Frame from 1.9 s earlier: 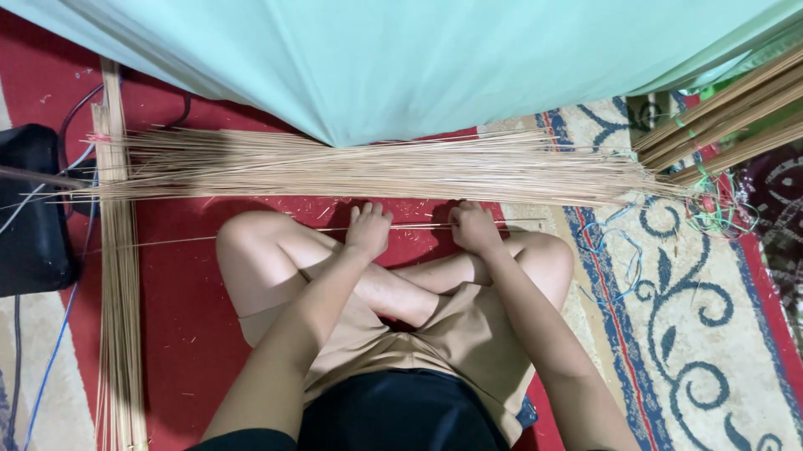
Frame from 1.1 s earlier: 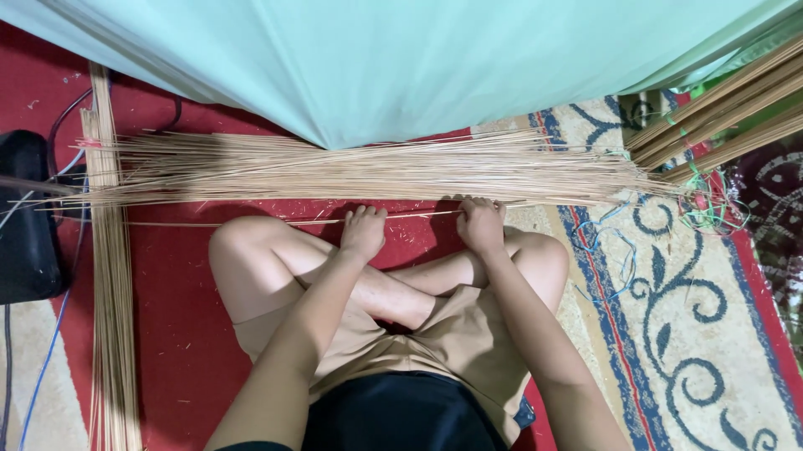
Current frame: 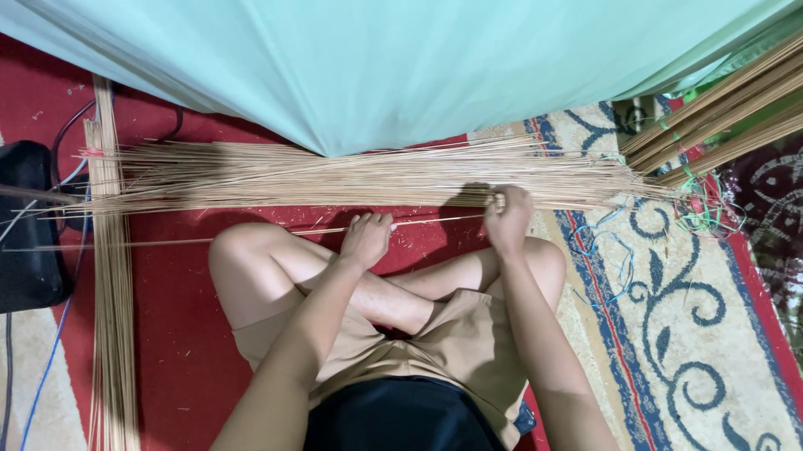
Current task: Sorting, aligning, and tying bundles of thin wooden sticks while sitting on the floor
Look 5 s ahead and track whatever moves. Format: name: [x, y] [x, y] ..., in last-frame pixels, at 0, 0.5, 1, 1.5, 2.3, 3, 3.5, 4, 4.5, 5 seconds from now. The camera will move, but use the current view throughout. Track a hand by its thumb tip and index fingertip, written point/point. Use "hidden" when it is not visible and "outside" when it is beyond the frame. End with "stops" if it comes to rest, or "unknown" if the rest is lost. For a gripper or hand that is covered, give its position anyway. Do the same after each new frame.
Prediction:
small bunch of thin wooden sticks: [289, 233] [296, 238] [308, 227] [301, 233] [298, 233] [309, 222] [307, 231] [308, 235] [307, 232] [304, 226]
right hand: [492, 206]/[491, 196] [449, 227]/[446, 223] [447, 229]/[447, 226] [448, 230]/[446, 226] [450, 229]/[450, 226] [451, 221]/[447, 219] [450, 225]/[447, 223] [449, 231]/[448, 226] [449, 229]/[449, 223] [459, 222]/[458, 219]

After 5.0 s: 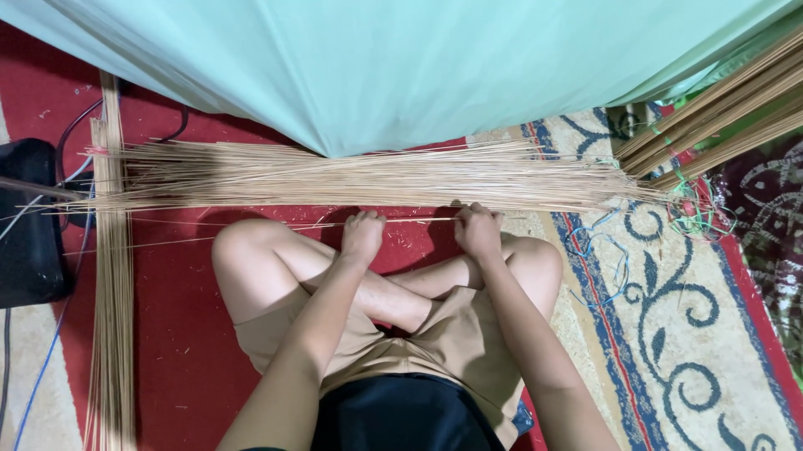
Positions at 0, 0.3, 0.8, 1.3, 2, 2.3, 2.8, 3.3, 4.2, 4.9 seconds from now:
single long thin wooden stick: hidden hidden hidden hidden hidden hidden hidden [345, 186] [312, 232] [298, 234]
left hand: [380, 231]/[382, 228] [380, 227]/[381, 224] [386, 230]/[386, 230] [378, 235]/[380, 236] [380, 219]/[385, 208] [378, 209]/[383, 203] [381, 206]/[381, 200] [378, 195]/[373, 186] [387, 238]/[387, 235] [391, 237]/[399, 239]
right hand: [459, 224]/[459, 221] [497, 207]/[504, 197] [477, 210]/[483, 198] [452, 230]/[452, 230] [456, 216]/[459, 207] [455, 212]/[458, 209] [459, 203]/[460, 201] [478, 199]/[477, 193] [487, 243]/[489, 242] [525, 250]/[508, 248]

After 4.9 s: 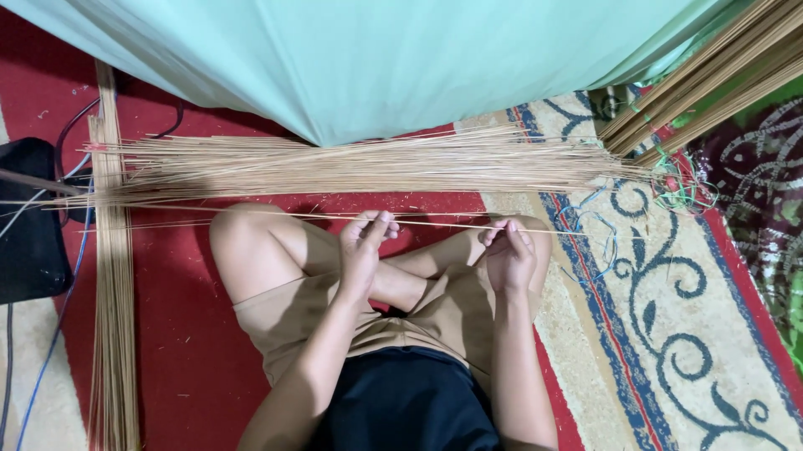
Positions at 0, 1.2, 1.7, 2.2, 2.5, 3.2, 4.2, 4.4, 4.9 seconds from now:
single long thin wooden stick: [295, 214] [288, 209] [263, 220] [287, 215] [308, 227] [370, 230] [410, 217] [386, 228] [394, 218]
left hand: [385, 213]/[392, 215] [372, 209]/[375, 209] [418, 226]/[419, 226] [420, 222]/[427, 222] [442, 226]/[447, 225] [430, 224]/[436, 225] [401, 209]/[408, 208] [440, 225]/[445, 224] [425, 216]/[432, 216]
right hand: [514, 223]/[497, 222] [530, 224]/[513, 222] [512, 234]/[495, 231] [523, 237]/[516, 228] [500, 232]/[488, 230] [484, 235]/[471, 233] [544, 237]/[530, 233] [483, 234]/[468, 231] [510, 234]/[498, 232]

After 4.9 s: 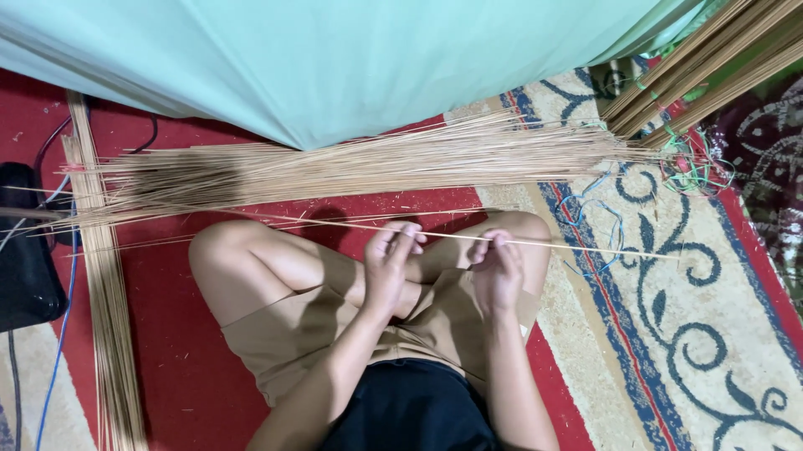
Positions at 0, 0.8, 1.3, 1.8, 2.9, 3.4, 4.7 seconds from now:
single long thin wooden stick: [376, 228] [313, 236] [379, 241] [391, 226] [430, 229] [453, 246] [429, 246]
left hand: [408, 226]/[415, 225] [410, 232]/[417, 231] [418, 234]/[426, 234] [377, 221]/[389, 220] [386, 222]/[396, 221] [422, 240]/[430, 240] [410, 236]/[421, 239]
right hand: [502, 237]/[489, 236] [483, 237]/[467, 236] [499, 237]/[485, 235] [543, 234]/[533, 229] [545, 234]/[530, 230] [485, 237]/[468, 241] [529, 240]/[510, 244]

